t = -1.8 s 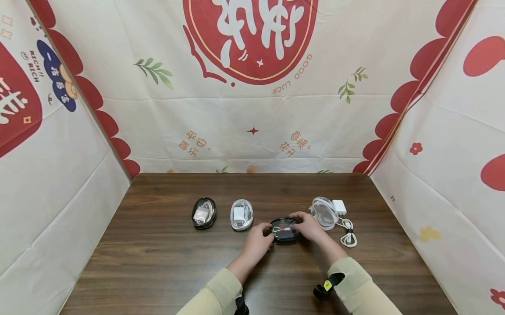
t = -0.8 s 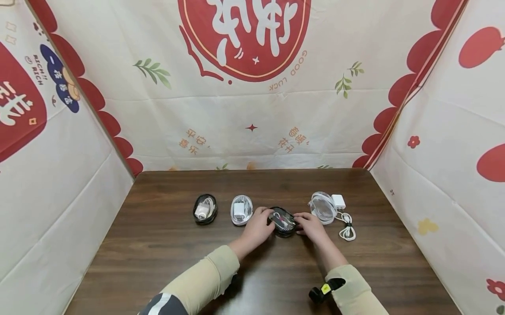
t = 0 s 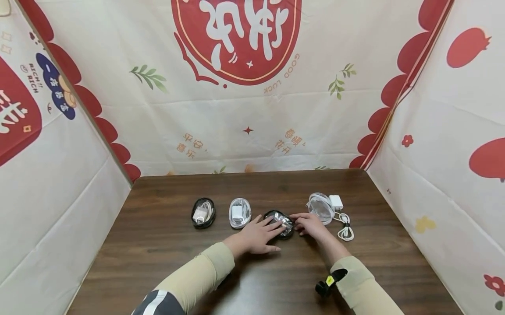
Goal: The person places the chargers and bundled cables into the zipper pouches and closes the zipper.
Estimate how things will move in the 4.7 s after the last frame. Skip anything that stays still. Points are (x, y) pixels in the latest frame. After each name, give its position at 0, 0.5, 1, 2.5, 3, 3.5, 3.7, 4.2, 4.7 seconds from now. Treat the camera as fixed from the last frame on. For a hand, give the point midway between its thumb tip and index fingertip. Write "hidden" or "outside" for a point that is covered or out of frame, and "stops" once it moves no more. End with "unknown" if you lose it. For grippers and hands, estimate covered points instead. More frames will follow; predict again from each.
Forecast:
right hand: (301, 220) (299, 223) (302, 227) (300, 238) (301, 231) (297, 221) (296, 219) (297, 220) (300, 223)

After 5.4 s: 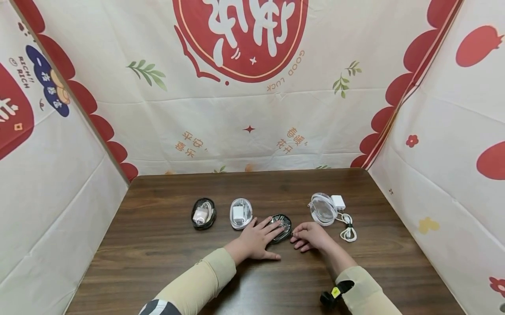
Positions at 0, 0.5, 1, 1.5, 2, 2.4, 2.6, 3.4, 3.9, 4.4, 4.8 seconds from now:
right hand: (301, 235) (297, 240) (301, 235) (300, 225) (299, 220) (301, 223) (302, 224) (306, 237) (306, 241) (308, 232) (304, 225)

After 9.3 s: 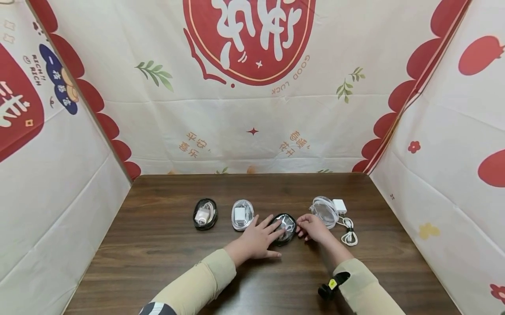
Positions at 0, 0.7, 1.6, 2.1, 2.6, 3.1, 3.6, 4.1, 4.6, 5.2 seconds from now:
black zipper pouch with clear lid: (283, 228) (284, 230) (285, 230) (284, 230) (286, 231) (284, 231) (283, 228) (284, 218) (284, 214) (283, 214)
right hand: (305, 224) (305, 223) (308, 232) (306, 233) (308, 232) (303, 242) (301, 238) (301, 222) (300, 217) (315, 219)

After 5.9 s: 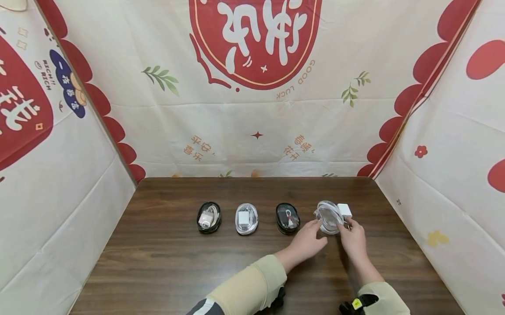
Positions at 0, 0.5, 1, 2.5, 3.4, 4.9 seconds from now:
white zipper pouch with clear lid: (329, 217) (326, 217) (323, 219) (321, 226) (320, 230) (320, 231)
bundled white cable with black tie: (349, 225) (349, 225) (349, 225) (349, 225) (349, 225) (352, 241)
left hand: (331, 229) (332, 227) (330, 227) (322, 221) stops
right hand: (351, 222) (345, 222) (340, 227) (336, 238) (341, 237) (372, 248)

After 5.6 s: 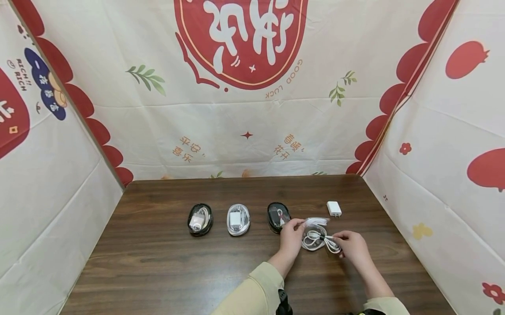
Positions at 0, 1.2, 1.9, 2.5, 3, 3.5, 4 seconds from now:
bundled white cable with black tie: (323, 240) (315, 231) stops
right hand: (342, 239) (337, 229) (332, 233) (331, 237) (329, 241) (329, 243) (330, 233)

